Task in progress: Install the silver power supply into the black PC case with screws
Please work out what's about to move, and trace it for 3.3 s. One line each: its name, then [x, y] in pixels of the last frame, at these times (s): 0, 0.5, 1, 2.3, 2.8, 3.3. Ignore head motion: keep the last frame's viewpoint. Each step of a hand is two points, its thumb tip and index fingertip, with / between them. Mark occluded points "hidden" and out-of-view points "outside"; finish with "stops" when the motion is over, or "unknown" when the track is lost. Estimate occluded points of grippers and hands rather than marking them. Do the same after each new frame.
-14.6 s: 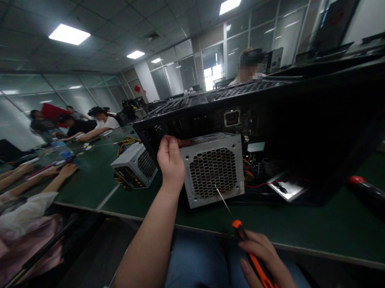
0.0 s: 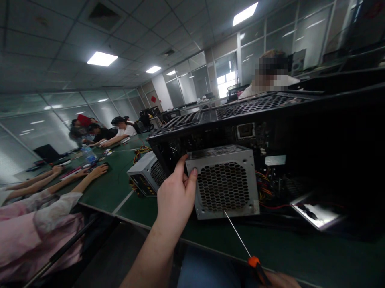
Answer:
red and black screwdriver: hidden hidden outside hidden hidden [293, 219]
left hand: [194, 170]/[188, 156] [193, 171]/[189, 156] [193, 175]/[179, 157] [177, 205]/[178, 201] [208, 220]/[189, 190] [207, 219]/[197, 196]

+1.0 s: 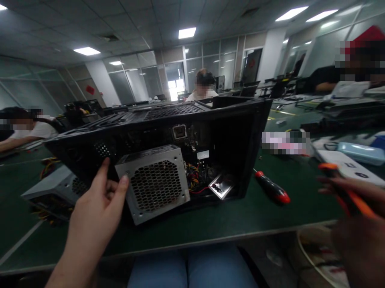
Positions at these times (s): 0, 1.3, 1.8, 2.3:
orange and black screwdriver: [343, 190] [261, 182] [261, 182] hidden
red and black screwdriver: [270, 186] hidden hidden [194, 197]
silver power supply: [155, 186] [154, 184] [158, 183] [166, 181]
left hand: [125, 178]/[109, 161] [101, 217]/[107, 212] [144, 220]/[125, 196] [146, 220]/[137, 200]

